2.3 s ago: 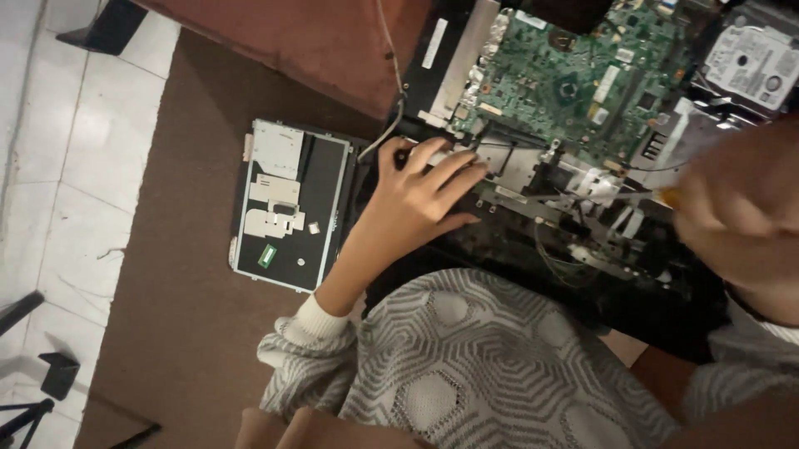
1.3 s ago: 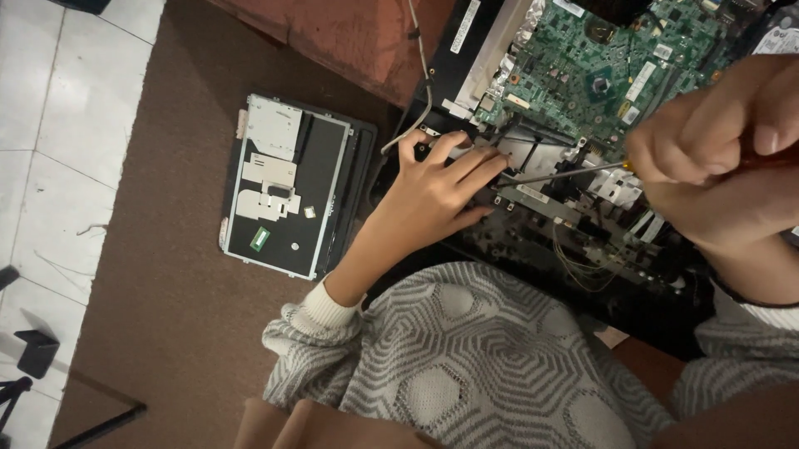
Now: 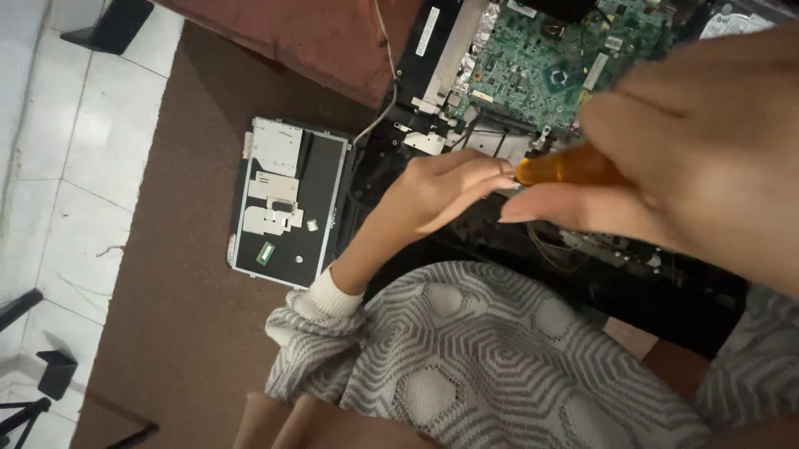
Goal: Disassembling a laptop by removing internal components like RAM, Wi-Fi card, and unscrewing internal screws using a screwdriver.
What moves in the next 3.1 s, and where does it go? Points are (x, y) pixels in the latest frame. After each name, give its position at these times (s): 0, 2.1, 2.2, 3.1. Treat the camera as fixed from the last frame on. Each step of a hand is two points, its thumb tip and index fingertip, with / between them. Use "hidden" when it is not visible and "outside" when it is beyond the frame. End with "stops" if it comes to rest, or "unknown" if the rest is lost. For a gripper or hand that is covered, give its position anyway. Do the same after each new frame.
left hand: (503, 188)/(502, 164) (499, 195)/(507, 184) (505, 200)/(503, 177) (637, 308)/(700, 274)

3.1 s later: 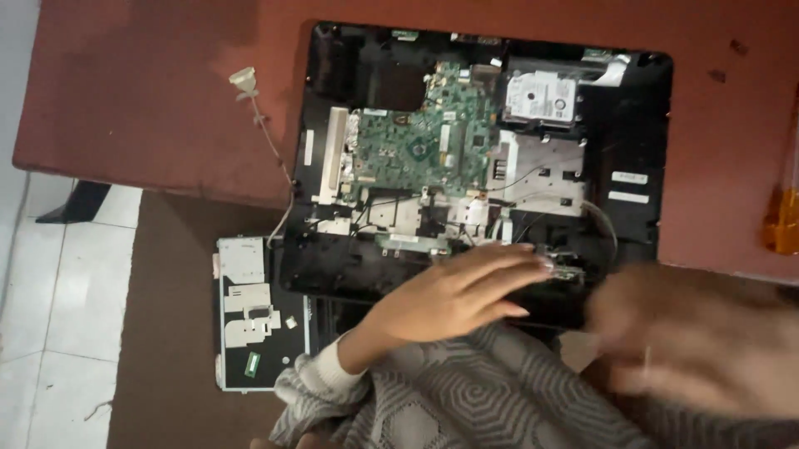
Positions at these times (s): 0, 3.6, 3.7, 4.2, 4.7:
silver coin cell battery: (285, 360) (253, 216) (322, 165) (432, 136) (433, 129)
left hand: (519, 314)/(541, 272) (244, 217)/(241, 202) (316, 180)/(314, 167) (439, 126)/(437, 130) (434, 130)/(426, 124)
right hand: (619, 369)/(589, 305) (598, 353)/(556, 328) (606, 349)/(564, 319) (663, 277)/(658, 249) (657, 272)/(655, 252)

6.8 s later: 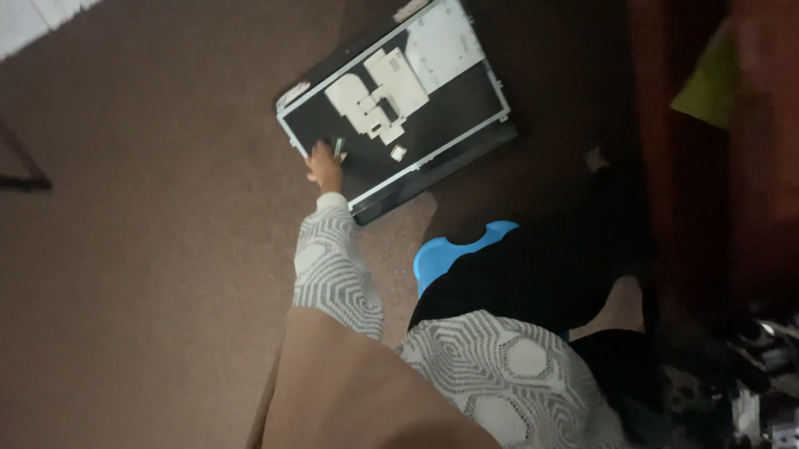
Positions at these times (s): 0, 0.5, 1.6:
green RAM module: (338, 148) outside outside
left hand: (341, 156)/(325, 142) (374, 8)/outside outside

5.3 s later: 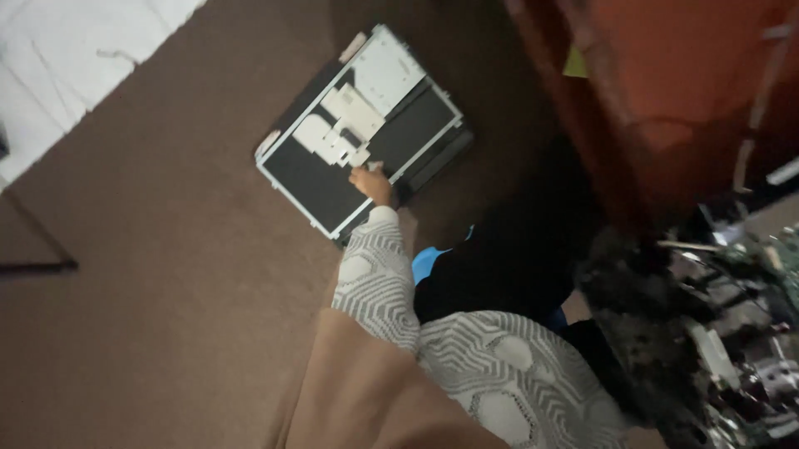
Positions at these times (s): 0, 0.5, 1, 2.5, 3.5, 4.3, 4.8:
small white-labelled Wi-Fi card: (375, 167) (440, 89) outside outside outside outside outside
left hand: (378, 162)/(362, 166) (447, 100)/(436, 83) outside outside outside outside outside

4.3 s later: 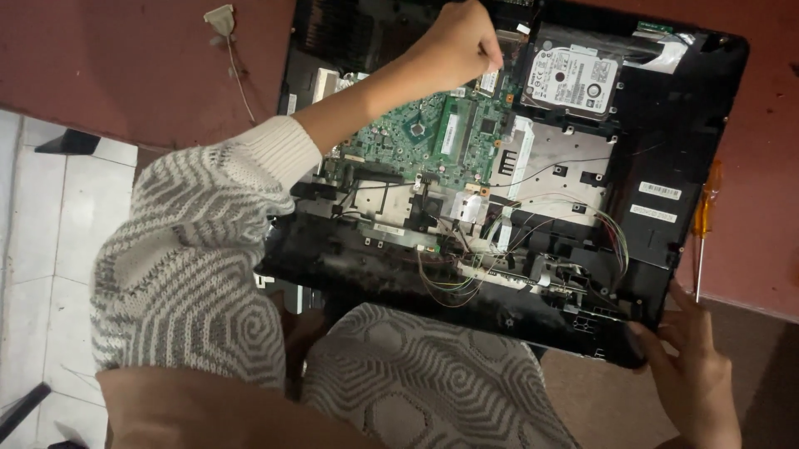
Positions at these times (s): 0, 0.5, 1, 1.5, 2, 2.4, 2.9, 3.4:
left hand: (496, 61)/(502, 73) (496, 77)/(496, 71) (498, 76)/(501, 81) (423, 294)/(435, 280) (544, 371)/(568, 349) (545, 350)/(563, 329) (532, 321)/(545, 314) (516, 288)/(529, 290)
right hand: (636, 336)/(674, 285) (634, 340)/(672, 291) (762, 242)/(746, 250) (787, 122)/(787, 111) (627, 334)/(616, 329) (560, 338)/(565, 324) (538, 323)/(555, 311) (727, 246)/(751, 235)

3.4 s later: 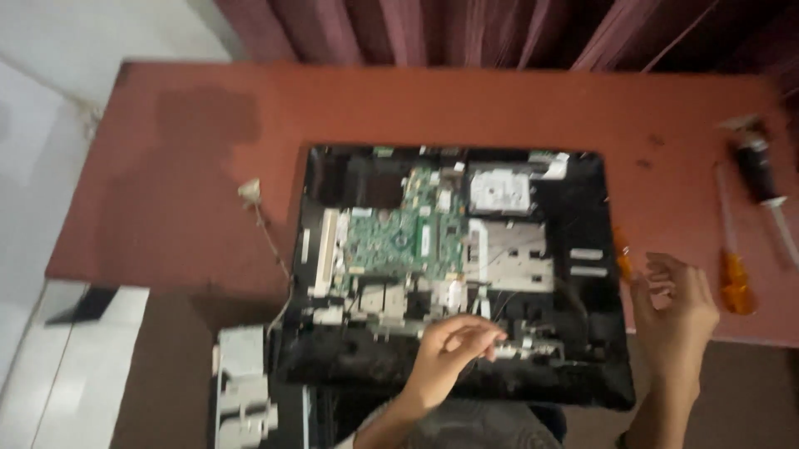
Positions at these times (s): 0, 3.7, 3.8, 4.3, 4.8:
orange-handled screwdriver: (624, 264) hidden hidden (462, 130) (455, 131)
left hand: (490, 335)/(502, 335) (398, 307)/(400, 279) (375, 265)/(384, 257) (429, 234)/(428, 179) (434, 236)/(439, 189)

